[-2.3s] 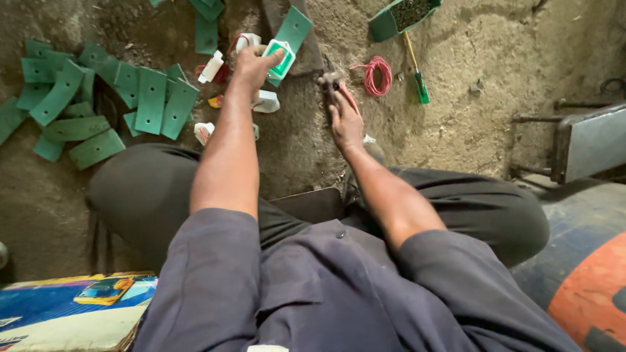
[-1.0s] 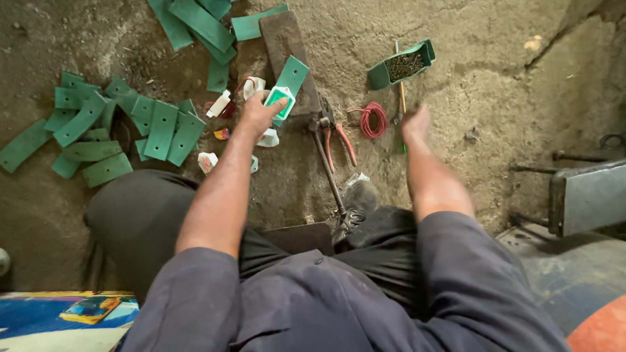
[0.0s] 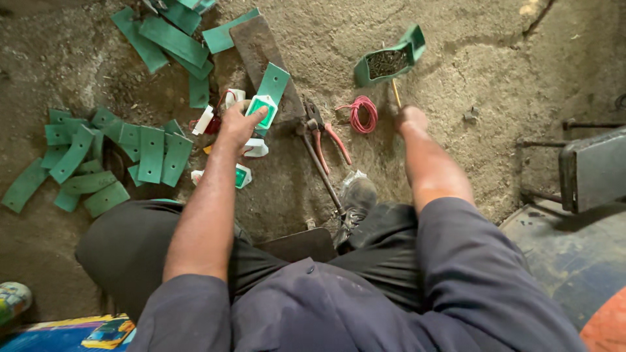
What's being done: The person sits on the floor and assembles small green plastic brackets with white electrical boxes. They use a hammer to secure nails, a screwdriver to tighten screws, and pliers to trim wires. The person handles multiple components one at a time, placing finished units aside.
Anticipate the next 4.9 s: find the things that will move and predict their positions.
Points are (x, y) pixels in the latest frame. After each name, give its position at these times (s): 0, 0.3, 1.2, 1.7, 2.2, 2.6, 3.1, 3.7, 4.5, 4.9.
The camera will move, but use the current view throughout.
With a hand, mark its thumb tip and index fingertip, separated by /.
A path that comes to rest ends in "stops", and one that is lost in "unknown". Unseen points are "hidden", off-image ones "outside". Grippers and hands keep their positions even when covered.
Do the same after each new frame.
green bracket with white and green box: (265, 105) (263, 104) (264, 106) (261, 103) (267, 68) (276, 44) outside outside outside outside
yellow screwdriver with green handle: (398, 102) (398, 116) (400, 116) (395, 105) (398, 77) (272, 131) (294, 78) (291, 58) (312, 57) (299, 65)
green lidded box of screws: (387, 63) (385, 78) (376, 53) (374, 44) stops
left hand: (266, 109)/(258, 103) (266, 109)/(259, 105) (267, 111)/(259, 104) (263, 110)/(257, 104) (264, 82)/(265, 62) (274, 85)/(279, 42) (304, 81)/(304, 78) (252, 105)/(232, 74) (263, 105)/(271, 103) (260, 96)/(253, 78)
right hand: (400, 116)/(402, 114) (400, 132)/(406, 126) (396, 42)/(387, 40) (393, 110)/(406, 108) (403, 46)/(412, 27) (264, 53)/(267, 22) outside outside outside outside

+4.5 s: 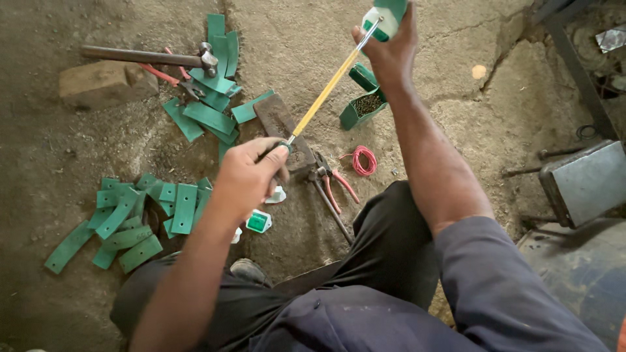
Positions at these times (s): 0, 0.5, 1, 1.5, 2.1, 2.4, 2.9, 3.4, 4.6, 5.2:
green bracket with white and green box: (382, 20) (387, 28) (391, 24) (390, 22) (387, 30) (384, 35) (379, 45) (380, 48) (388, 48) (383, 50)
yellow screwdriver with green handle: (315, 108) (307, 111) (311, 117) (306, 102) (315, 122) (297, 115) (310, 128) (302, 131) (297, 135) (284, 129)
left hand: (281, 150)/(286, 149) (279, 143)/(274, 131) (278, 148)/(277, 139) (279, 146)/(269, 128) (282, 153)/(280, 145) (276, 151)/(270, 136) (269, 154)/(269, 149) (276, 165)/(275, 153) (283, 170)/(281, 151) (271, 161)/(268, 143)
right hand: (356, 30)/outside (364, 40)/(392, 16) (366, 40)/(398, 17) (365, 41)/(396, 22) (363, 47)/(397, 21) (364, 50)/(395, 27) (354, 60)/(387, 35) (359, 61)/(390, 34) (363, 62)/(399, 27) (365, 64)/(395, 33)

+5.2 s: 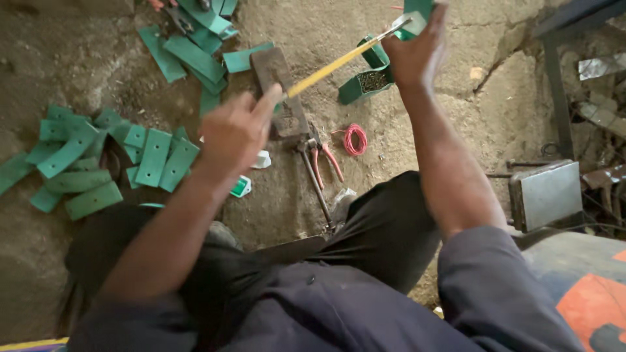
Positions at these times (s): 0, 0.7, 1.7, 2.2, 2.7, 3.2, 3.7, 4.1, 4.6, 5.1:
green bracket with white and green box: (412, 20) (414, 21) (422, 3) (405, 16) (283, 111) (274, 116) (273, 113) (274, 108) stops
yellow screwdriver with green handle: (313, 78) (311, 74) (330, 88) (314, 85) (250, 161) (251, 172) (244, 169) (233, 155) (231, 146) (233, 151)
left hand: (280, 115)/(280, 96) (287, 111)/(278, 93) (284, 110)/(285, 102) (278, 121)/(274, 108) (217, 181)/(225, 177) (230, 200)/(232, 196) (229, 190)/(223, 181) (224, 187)/(222, 171) stops
right hand: (390, 31)/(428, 3) (391, 32)/outside (395, 27)/(428, 1) (379, 38)/(415, 11) (282, 129)/(293, 110) (278, 128)/(287, 115) (277, 126)/(288, 112) (277, 126)/(289, 108) (276, 122)/(289, 110) (276, 129)/(290, 112)

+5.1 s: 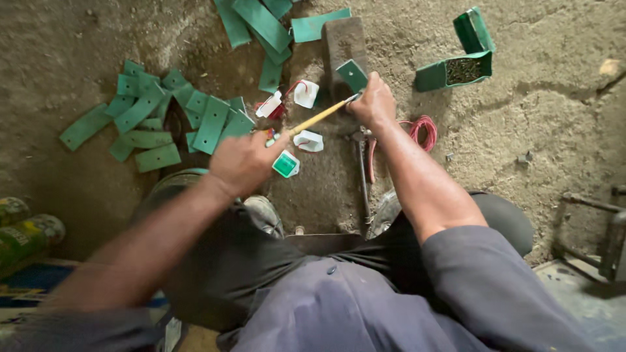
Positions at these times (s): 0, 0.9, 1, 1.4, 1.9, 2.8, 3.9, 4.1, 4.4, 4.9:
green bracket with white and green box: (353, 78) (353, 87) (352, 82) (350, 83) (351, 83) (357, 84) (357, 72) (374, 72) (344, 76) (317, 53)
yellow screwdriver with green handle: (301, 126) (307, 143) (298, 129) (306, 145) (305, 144) (308, 136) (308, 123) (299, 98) outside outside
left hand: (285, 158)/(288, 144) (284, 166)/(287, 152) (279, 161)/(286, 146) (288, 154)/(287, 145) (284, 155)/(282, 146) (279, 139)/(280, 134) (280, 149)/(287, 135) (279, 135)/(268, 116) (298, 76)/(275, 60) (282, 52)/(275, 47)
right hand: (350, 103)/(370, 87) (351, 104)/(368, 86) (348, 108)/(367, 87) (353, 99)/(369, 87) (350, 103)/(368, 86) (351, 108)/(370, 84) (353, 99)/(373, 74) (358, 79)/(371, 64) (340, 77)/(340, 66) (365, 46)/(329, 66)

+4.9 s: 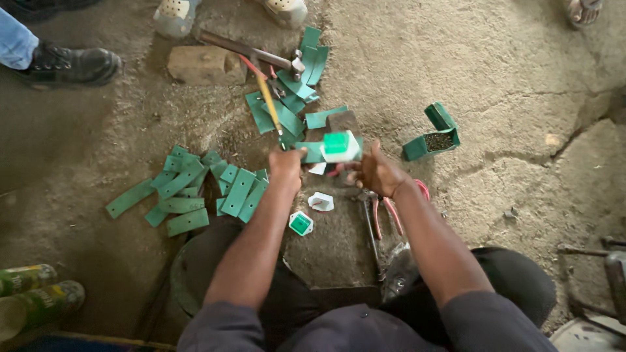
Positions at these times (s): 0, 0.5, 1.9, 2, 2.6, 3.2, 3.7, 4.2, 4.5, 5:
green bracket with white and green box: (335, 149) (363, 151) (380, 171) (379, 171) (378, 170) (374, 165) (370, 162) (371, 158) (367, 160) (367, 170)
yellow screwdriver with green handle: (272, 110) (306, 129) (348, 210) (348, 210) (350, 211) (346, 202) (344, 200) (339, 194) (338, 198) (335, 207)
left hand: (307, 149)/(301, 145) (343, 170)/(330, 166) (336, 239)/(327, 226) (335, 239)/(326, 226) (341, 240)/(331, 228) (330, 220)/(332, 224) (328, 210)/(333, 212) (327, 209)/(323, 205) (321, 206)/(317, 208) (315, 220)/(319, 228)
right hand: (372, 143)/(344, 157) (380, 127)/(376, 131) (367, 177)/(380, 163) (366, 176)/(379, 161) (361, 175)/(370, 168) (360, 171)/(368, 164) (360, 168)/(367, 162) (364, 167)/(375, 140) (362, 165)/(373, 152) (360, 174)/(373, 159)

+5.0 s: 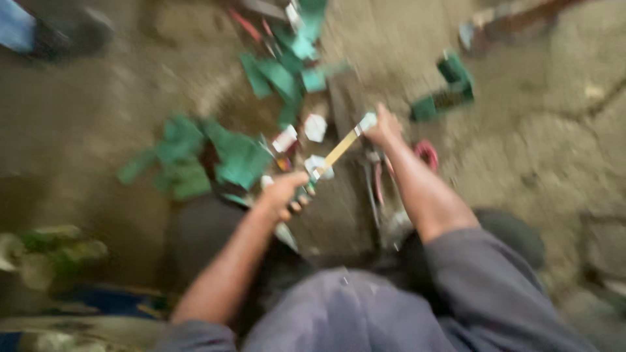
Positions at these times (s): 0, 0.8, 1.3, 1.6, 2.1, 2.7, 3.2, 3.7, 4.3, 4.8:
green bracket with white and green box: (368, 122) (368, 123) (371, 125) (371, 130) (348, 147) stops
yellow screwdriver with green handle: (327, 163) (321, 156) (325, 161) (321, 168) (306, 181) (308, 178) (312, 169) (313, 172) (312, 181) (311, 183)
left hand: (304, 176)/(309, 184) (304, 169)/(303, 166) (307, 180)/(308, 169) (307, 187)/(304, 176) (288, 197)/(290, 197) (291, 187)/(292, 192) (301, 196)/(294, 187) (296, 195)/(296, 180) (293, 186)/(292, 187) (295, 200)/(294, 192)
right hand: (360, 127)/(375, 110) (360, 132)/(373, 117) (362, 131)/(374, 119) (364, 131)/(375, 122) (335, 154)/(352, 139) (332, 155)/(351, 139) (334, 153)/(353, 139) (335, 155)/(354, 141) stops

